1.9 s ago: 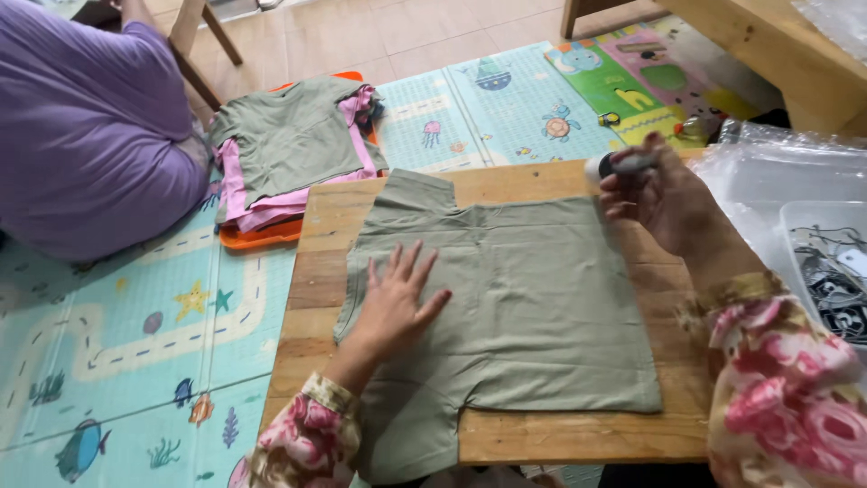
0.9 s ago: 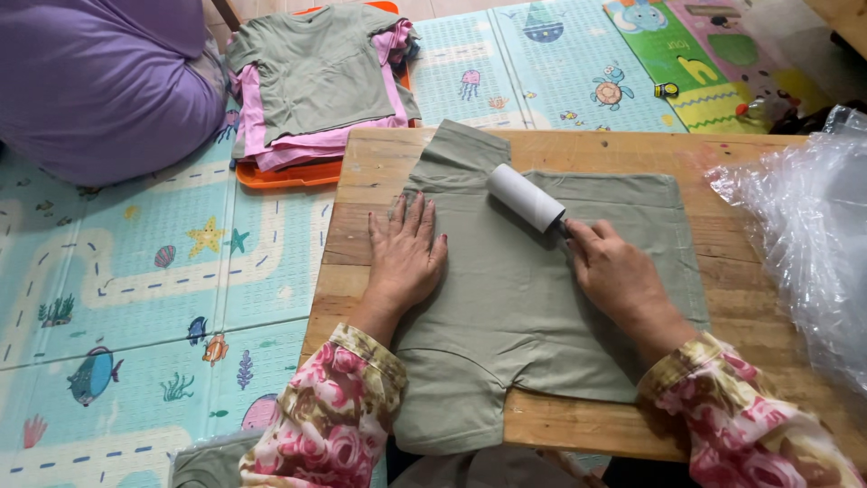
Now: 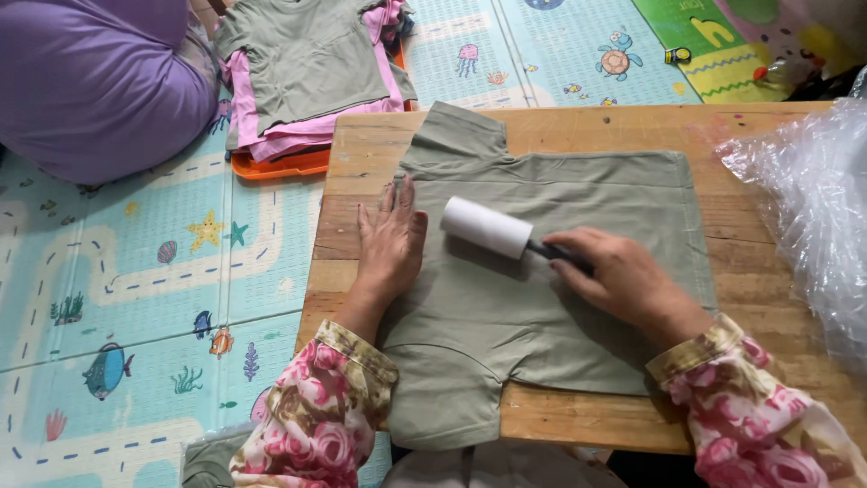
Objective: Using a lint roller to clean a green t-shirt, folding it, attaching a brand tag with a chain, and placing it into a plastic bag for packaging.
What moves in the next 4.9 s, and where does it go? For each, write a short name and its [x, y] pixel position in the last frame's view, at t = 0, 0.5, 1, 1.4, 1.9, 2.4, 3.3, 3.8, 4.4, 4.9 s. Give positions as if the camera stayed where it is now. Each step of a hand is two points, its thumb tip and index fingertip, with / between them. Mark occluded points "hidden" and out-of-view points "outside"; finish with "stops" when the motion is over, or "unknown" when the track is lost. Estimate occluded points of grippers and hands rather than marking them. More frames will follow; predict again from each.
white lint roller with dark handle: [508, 235] [540, 174] [489, 265] [487, 253] [491, 248] [559, 191] [538, 318] [581, 318] [573, 307] [734, 219]
left hand: [423, 212]/[411, 182] [428, 217]/[414, 182] [400, 201]/[408, 178] [403, 200]/[410, 179] [410, 203]/[411, 181] [448, 230]/[427, 191] [446, 234]/[433, 198] stops
right hand: [556, 262]/[544, 236] [573, 217]/[567, 190] [540, 285]/[526, 271] [539, 280]/[526, 265] [536, 279]/[526, 260] [595, 238]/[591, 202] [589, 378]/[577, 337] [622, 389]/[622, 341] [610, 373]/[605, 334] [757, 289]/[756, 236]

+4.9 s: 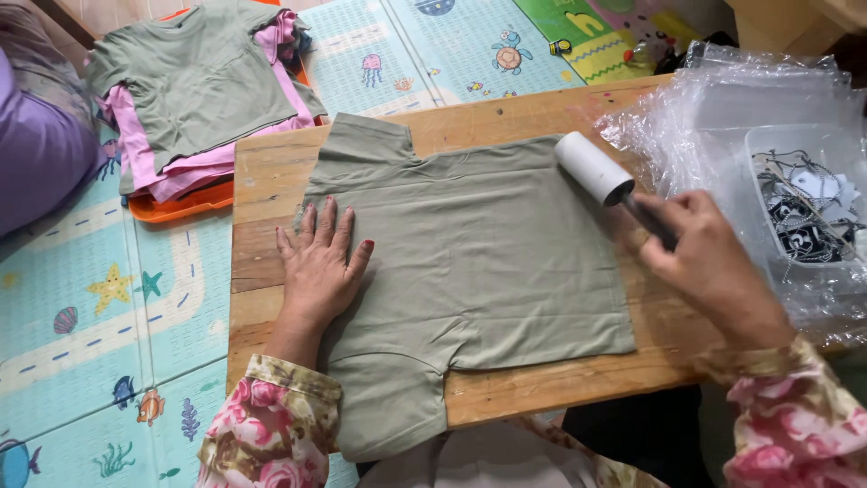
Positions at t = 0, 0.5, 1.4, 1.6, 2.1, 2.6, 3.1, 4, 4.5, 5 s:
green t-shirt: [461, 268] [461, 268] [461, 268] [461, 268] [461, 265] [463, 238] [423, 259] [514, 229] [518, 242] [526, 233]
white lint roller with dark handle: [608, 183] [630, 94] [634, 75] [630, 75] [627, 85] stops
left hand: [370, 243]/[350, 209] [370, 245]/[350, 210] [370, 247]/[350, 211] [368, 245]/[350, 211] [414, 405]/[410, 365] [410, 341]/[399, 334] [465, 280]/[465, 281] [277, 261]/[268, 228] [239, 270]/[205, 228] [254, 235]/[216, 171]
right hand: [643, 241]/[635, 195] [666, 51]/outside [649, 34]/[677, 12] [639, 40]/[662, 22] [647, 93]/[672, 33] [460, 322]/[469, 319] [424, 289]/[386, 309] [703, 162]/[738, 93] [750, 198]/[760, 120] [758, 192]/[758, 89]

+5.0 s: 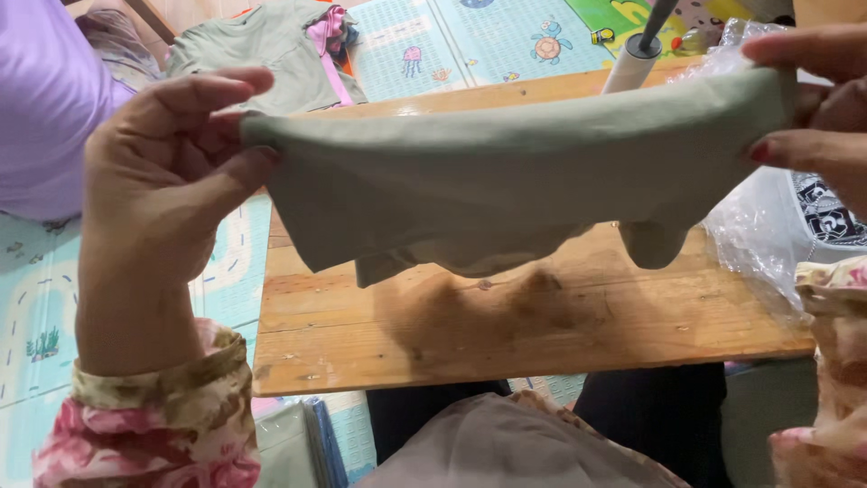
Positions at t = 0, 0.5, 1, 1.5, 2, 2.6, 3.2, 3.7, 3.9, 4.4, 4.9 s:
green t-shirt: [515, 183] [517, 60] [504, 228] [505, 238] stops
white lint roller with dark handle: [637, 57] [637, 57] [637, 57] [637, 57] [623, 68] [471, 255] [484, 168] [568, 175] [575, 169] [577, 196] [633, 82]
left hand: [271, 160]/[242, 101] [274, 19]/[280, 25] [426, 328]/[426, 293] [482, 270]/[470, 225] [481, 268]/[468, 223] [494, 365]/[482, 306] stops
right hand: [755, 152]/[758, 47] [755, 20]/[748, 17] [631, 301]/[611, 279] [552, 233]/[556, 182] outside/[642, 3] [530, 272]/[511, 252] [533, 197]/[515, 172] [606, 216]/[600, 191] [620, 212]/[610, 180] [618, 232]/[612, 208] [672, 82]/[671, 74]

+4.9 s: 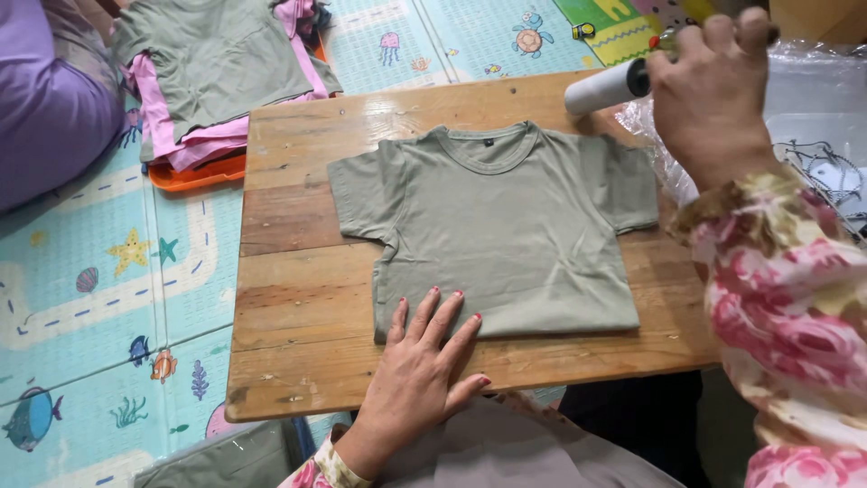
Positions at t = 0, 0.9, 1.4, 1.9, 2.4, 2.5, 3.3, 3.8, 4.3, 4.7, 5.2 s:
white lint roller with dark handle: [627, 83] [602, 49] stops
thin wooden stick: hidden [826, 183] [840, 184] [852, 186] [648, 193] [642, 203] [652, 225] stops
brand tag with chain: hidden hidden hidden hidden hidden hidden hidden hidden [808, 209] [808, 215] outside
left hand: [490, 378]/[478, 317] [485, 384]/[472, 320] [489, 385]/[490, 324] [560, 366]/[566, 302] [534, 338]/[540, 278] [526, 341]/[536, 280] [525, 335]/[530, 278] [519, 335]/[527, 279] [540, 322]/[544, 264] [665, 283]/[666, 238] [627, 257]/[632, 214]
right hand: [668, 84]/[666, 77] [516, 261]/[516, 214] [823, 187]/[812, 175] [838, 199]/[837, 174] [662, 225]/[653, 202] [645, 223]/[647, 201] [786, 212]/[790, 167] outside/[863, 131] [858, 162]/outside [821, 217]/[810, 195] outside

